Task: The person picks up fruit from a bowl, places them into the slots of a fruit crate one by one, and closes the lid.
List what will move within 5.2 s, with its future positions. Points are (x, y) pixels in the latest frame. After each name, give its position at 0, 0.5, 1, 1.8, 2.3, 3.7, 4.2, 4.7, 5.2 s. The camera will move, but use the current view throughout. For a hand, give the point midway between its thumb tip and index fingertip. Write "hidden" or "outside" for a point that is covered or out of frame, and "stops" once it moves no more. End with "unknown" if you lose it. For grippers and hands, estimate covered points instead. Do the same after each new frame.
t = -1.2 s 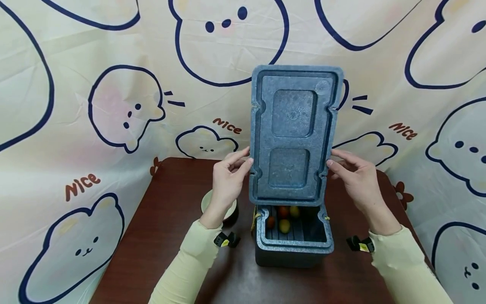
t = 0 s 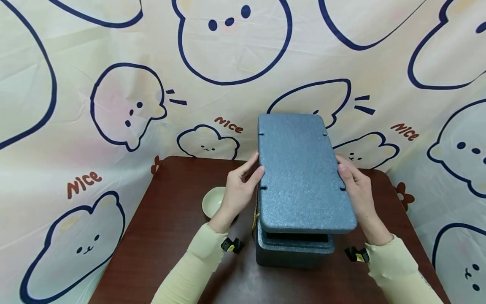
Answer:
blue-gray foam crate lid: (301, 169) (297, 182) (295, 188) stops
left hand: (255, 160) (257, 172) (258, 180) (258, 181) (258, 181) (258, 180) (258, 182) stops
right hand: (332, 160) (325, 175) (324, 183) stops

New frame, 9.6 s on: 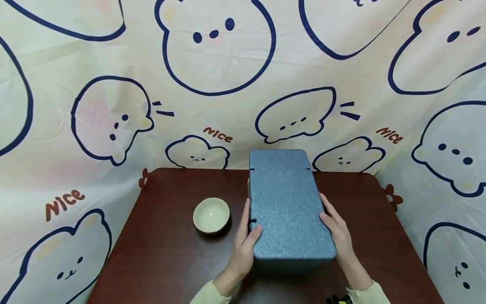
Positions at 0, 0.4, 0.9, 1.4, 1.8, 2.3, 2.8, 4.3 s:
left hand: (248, 210) (248, 209) (249, 209) (248, 196) (250, 176) (248, 165) (248, 165) unknown
right hand: (318, 202) (316, 203) (316, 204) (312, 195) (308, 182) (305, 169) (305, 167) unknown

